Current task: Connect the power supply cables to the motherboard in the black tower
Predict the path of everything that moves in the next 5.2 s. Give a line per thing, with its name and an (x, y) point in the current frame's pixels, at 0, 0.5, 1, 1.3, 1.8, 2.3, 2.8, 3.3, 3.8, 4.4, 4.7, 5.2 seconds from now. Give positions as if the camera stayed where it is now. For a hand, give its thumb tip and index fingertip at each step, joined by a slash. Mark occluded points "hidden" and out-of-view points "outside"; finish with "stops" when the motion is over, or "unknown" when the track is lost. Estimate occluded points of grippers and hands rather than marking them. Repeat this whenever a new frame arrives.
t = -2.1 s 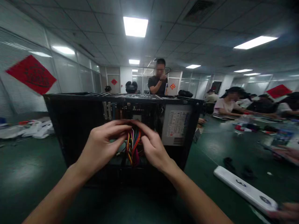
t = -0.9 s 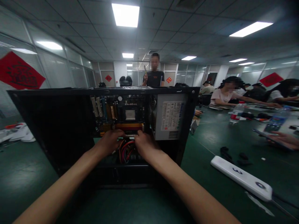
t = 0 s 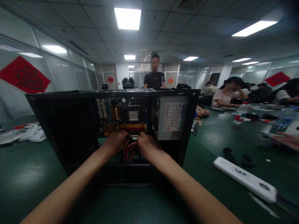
left hand: (126, 140)/(130, 138) (125, 139)/(130, 139) (126, 139)/(129, 140) (125, 140)/(128, 141) (126, 139)/(128, 141) (127, 139)/(129, 140) (128, 140)/(130, 139) (128, 138)/(131, 138) (128, 139)/(131, 138) (128, 138)/(129, 139) (128, 138)/(129, 139) (123, 142)/(117, 153)
right hand: (143, 143)/(139, 143) (142, 144)/(138, 143) (142, 145)/(137, 144) (140, 145)/(137, 145) (137, 140)/(134, 140) (136, 138)/(134, 138) (137, 137)/(137, 137) (138, 137)/(137, 138) (141, 140)/(138, 140) (141, 140)/(139, 140) (141, 141)/(139, 140) (172, 189)/(168, 185)

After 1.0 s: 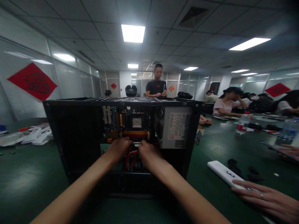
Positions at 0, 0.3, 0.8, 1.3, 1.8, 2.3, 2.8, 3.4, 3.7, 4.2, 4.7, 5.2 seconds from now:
black computer tower case: (125, 145) (125, 145) (125, 145) (125, 145) (125, 145) (125, 145) (125, 145) (125, 145) (125, 145) (125, 145) (118, 148) (124, 148)
left hand: (129, 146)/(133, 147) (129, 146)/(131, 147) (129, 146)/(132, 148) (130, 146)/(133, 146) (131, 147)/(133, 146) (132, 145)/(134, 145) (132, 145)/(134, 145) (131, 145)/(132, 146) (131, 145)/(132, 146) (127, 149)/(121, 159) (126, 172)/(122, 172) (126, 172)/(121, 173)
right hand: (145, 153)/(141, 152) (143, 152)/(140, 152) (141, 147)/(137, 147) (140, 145)/(137, 145) (141, 144)/(140, 144) (142, 144)/(140, 145) (144, 147)/(142, 147) (144, 148)/(142, 147) (144, 148)/(142, 147) (178, 200)/(174, 197) (186, 168)/(175, 161) (189, 166)/(176, 163)

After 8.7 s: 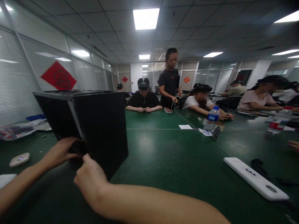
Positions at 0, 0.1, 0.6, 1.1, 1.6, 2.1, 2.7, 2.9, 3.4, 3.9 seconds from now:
black computer tower case: (89, 131) (94, 134) (132, 136) (137, 138) (137, 133) stops
multicolored power cable bundle with connector: (147, 146) (147, 146) (147, 146) (155, 150) (146, 144) (147, 151) (155, 151) (156, 152) (155, 149) (155, 145)
left hand: (82, 147)/(78, 143) (91, 152)/(88, 144) (132, 165)/(134, 155) (144, 170)/(143, 160) (143, 165)/(144, 156) (146, 157)/(149, 148) (149, 151)/(153, 132) (144, 141)/(148, 119) (144, 138)/(150, 120) (147, 134)/(151, 124)

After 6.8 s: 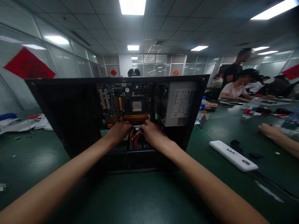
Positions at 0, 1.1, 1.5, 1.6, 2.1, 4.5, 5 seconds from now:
black computer tower case: (121, 124) (121, 124) (121, 124) (121, 124) (121, 124) (80, 133) (57, 129)
multicolored power cable bundle with connector: (135, 137) (136, 137) (136, 138) (136, 138) (137, 138) (88, 135) hidden
left hand: (132, 130)/(133, 129) (133, 129)/(132, 130) (132, 129)/(133, 129) (132, 129)/(134, 129) (133, 128)/(135, 130) (89, 134)/(89, 126) unknown
right hand: (145, 131)/(142, 131) (140, 130)/(139, 130) (139, 129)/(138, 128) (140, 128)/(138, 128) (143, 128)/(142, 129) (127, 133)/(128, 126) (102, 136)/(105, 131)

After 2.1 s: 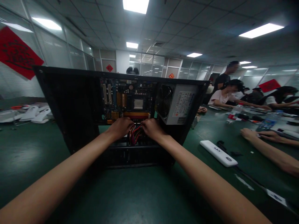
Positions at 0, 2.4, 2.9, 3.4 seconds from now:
black computer tower case: (124, 119) (77, 127) (52, 121) (56, 123)
multicolored power cable bundle with connector: (135, 134) (87, 129) stops
left hand: (133, 125)/(133, 127) (88, 128)/(88, 121) unknown
right hand: (142, 125)/(140, 126) (127, 129)/(127, 122) (101, 131)/(103, 127) (108, 125)/(103, 135)

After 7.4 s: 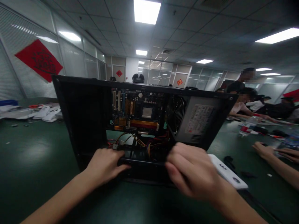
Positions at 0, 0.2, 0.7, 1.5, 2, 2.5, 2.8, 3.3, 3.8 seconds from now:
multicolored power cable bundle with connector: (153, 148) (151, 149) (149, 145) (137, 154) (142, 143) (147, 141) (143, 144) (141, 144) (141, 145)
left hand: (127, 165)/(120, 161) (127, 164)/(120, 162) (130, 165)/(122, 161) (125, 152)/(128, 149) (142, 122)/(142, 115) (120, 136)/(128, 131) (135, 131)/(142, 126) (137, 134)/(139, 132) (137, 134)/(141, 134)

